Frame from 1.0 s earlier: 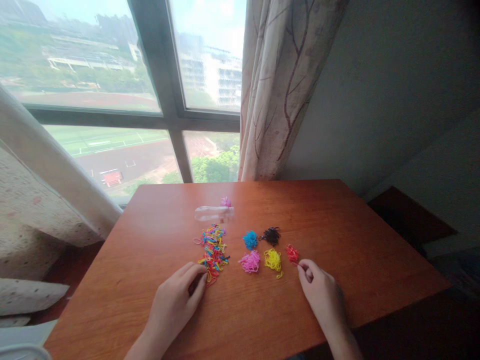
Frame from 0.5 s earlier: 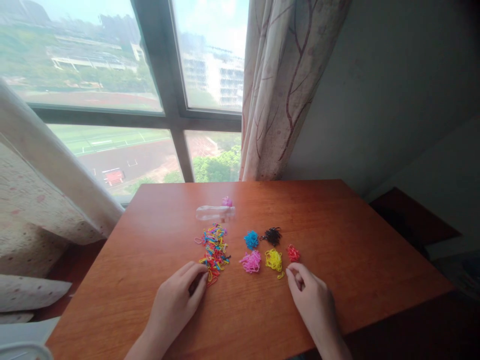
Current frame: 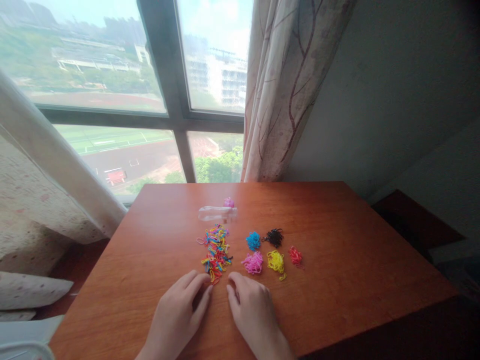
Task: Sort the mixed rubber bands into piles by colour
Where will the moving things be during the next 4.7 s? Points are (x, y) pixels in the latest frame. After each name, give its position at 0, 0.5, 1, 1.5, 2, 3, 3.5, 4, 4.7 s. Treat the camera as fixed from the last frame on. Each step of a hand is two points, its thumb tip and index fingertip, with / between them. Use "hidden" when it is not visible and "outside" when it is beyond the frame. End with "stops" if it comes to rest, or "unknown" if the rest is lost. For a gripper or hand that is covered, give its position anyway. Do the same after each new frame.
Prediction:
yellow rubber band: hidden (224, 267) (254, 275) (281, 277) (278, 276) hidden hidden hidden hidden
red rubber band: (214, 281) (214, 281) (214, 281) (214, 281) (213, 281) (297, 251) hidden hidden hidden
left hand: (210, 288)/(211, 287) (209, 287)/(210, 291) (208, 286)/(209, 291) (208, 286)/(210, 290) (208, 287)/(210, 291) (292, 253)/(292, 252) (214, 269)/(217, 268) (205, 269)/(210, 270) (202, 268)/(205, 269)
right hand: (234, 287)/(228, 286) (230, 273)/(225, 278) (262, 280)/(256, 283) (287, 278)/(280, 276) (286, 282)/(278, 281) (267, 293)/(261, 301) (251, 300)/(244, 305) (233, 281)/(230, 263) (231, 269)/(227, 270)

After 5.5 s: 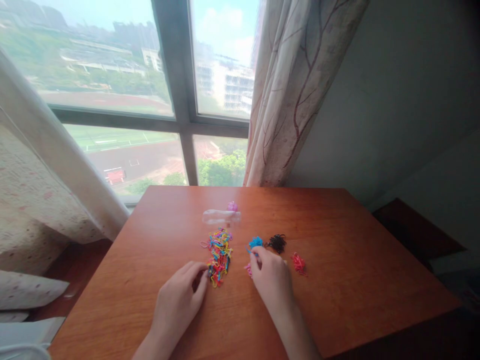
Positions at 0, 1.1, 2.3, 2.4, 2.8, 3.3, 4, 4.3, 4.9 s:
blue rubber band: hidden (210, 270) (208, 269) (211, 271) (249, 245) (253, 241) hidden hidden hidden
left hand: (206, 275)/(209, 275) (207, 278)/(208, 280) (209, 276)/(209, 280) (210, 277)/(211, 281) (241, 250)/(245, 256) (250, 241)/(253, 245) (207, 270)/(209, 270) (204, 271)/(206, 270) (205, 275)/(208, 275)
right hand: (255, 256)/(250, 258) (245, 291)/(238, 299) (244, 293)/(237, 300) (243, 294)/(237, 300) (244, 297)/(239, 304) (245, 298)/(237, 301) (244, 295)/(238, 303) (234, 283)/(231, 270) (228, 272)/(224, 266)

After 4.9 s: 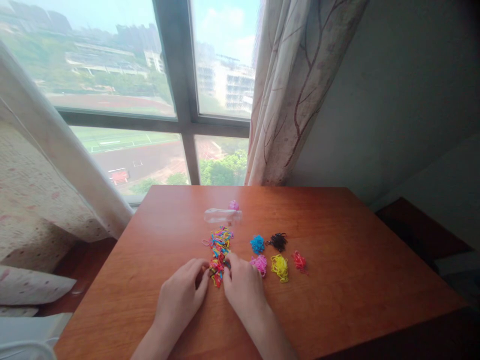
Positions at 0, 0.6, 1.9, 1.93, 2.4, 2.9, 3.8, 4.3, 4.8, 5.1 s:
yellow rubber band: hidden (225, 257) (283, 281) (284, 281) (287, 278) hidden hidden hidden hidden hidden
red rubber band: hidden hidden hidden hidden hidden (219, 283) (213, 281) (220, 299) stops
red rubber band: hidden hidden hidden hidden hidden hidden (210, 278) (220, 281) (302, 257) (304, 258)
yellow rubber band: hidden hidden hidden hidden hidden hidden hidden (220, 274) (301, 253) (302, 254)
left hand: (207, 272)/(210, 272) (208, 273)/(211, 273) (207, 273)/(211, 272) (207, 273)/(211, 272) (208, 271)/(210, 269) (211, 282)/(215, 283) (205, 281)/(206, 284) (214, 275)/(216, 278) (291, 256)/(296, 259) (298, 255)/(302, 256)
right hand: (230, 270)/(225, 264) (230, 263)/(227, 268) (291, 286)/(284, 286) (291, 286)/(285, 285) (295, 278)/(289, 277) (247, 292)/(240, 298) (238, 295)/(232, 302) (239, 296)/(233, 303) (240, 305)/(231, 303) (238, 303)/(228, 301)

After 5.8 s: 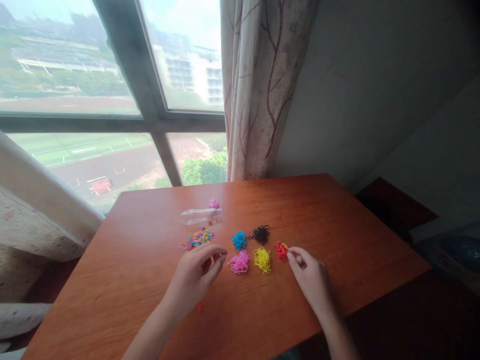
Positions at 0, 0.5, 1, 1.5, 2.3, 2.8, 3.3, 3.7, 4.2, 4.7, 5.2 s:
left hand: (222, 257)/(226, 261) (187, 277)/(188, 277) (188, 279)/(190, 278) stops
right hand: (290, 254)/(288, 255) (289, 246)/(287, 251) (291, 246)/(288, 250) (288, 247)/(287, 250) (291, 246)/(288, 248) (288, 248)/(285, 248) (287, 249)/(286, 251) (290, 246)/(288, 249) (286, 241)/(284, 245) (286, 247)/(281, 249) (287, 244)/(286, 248)

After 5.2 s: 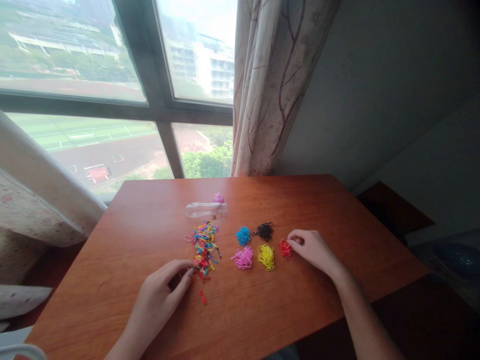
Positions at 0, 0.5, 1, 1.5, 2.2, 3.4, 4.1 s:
red rubber band: (203, 297) (203, 297) (203, 297) (203, 297) (286, 252) hidden hidden
yellow rubber band: (287, 240) (276, 250) (269, 247) hidden hidden hidden hidden
right hand: (291, 242)/(289, 246) (281, 250)/(279, 254) (273, 249)/(269, 253) (209, 315)/(207, 312) (289, 256)/(289, 260) (233, 287)/(231, 296) (234, 289)/(232, 297)

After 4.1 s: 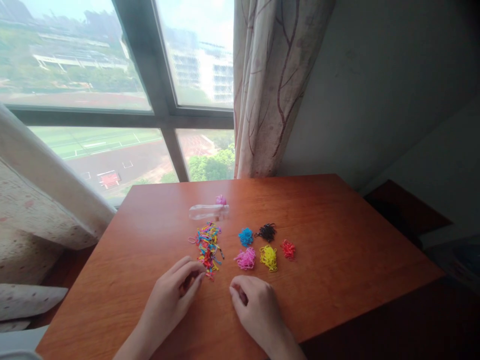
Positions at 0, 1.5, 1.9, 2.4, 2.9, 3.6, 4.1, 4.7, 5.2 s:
red rubber band: (209, 276) (210, 279) (206, 280) (265, 259) (294, 250) hidden hidden hidden hidden
right hand: (237, 289)/(235, 297) (221, 288)/(216, 289) (217, 282)/(212, 286) (261, 261)/(260, 267) (298, 249)/(298, 254) (262, 265)/(258, 269) (228, 290)/(223, 297) stops

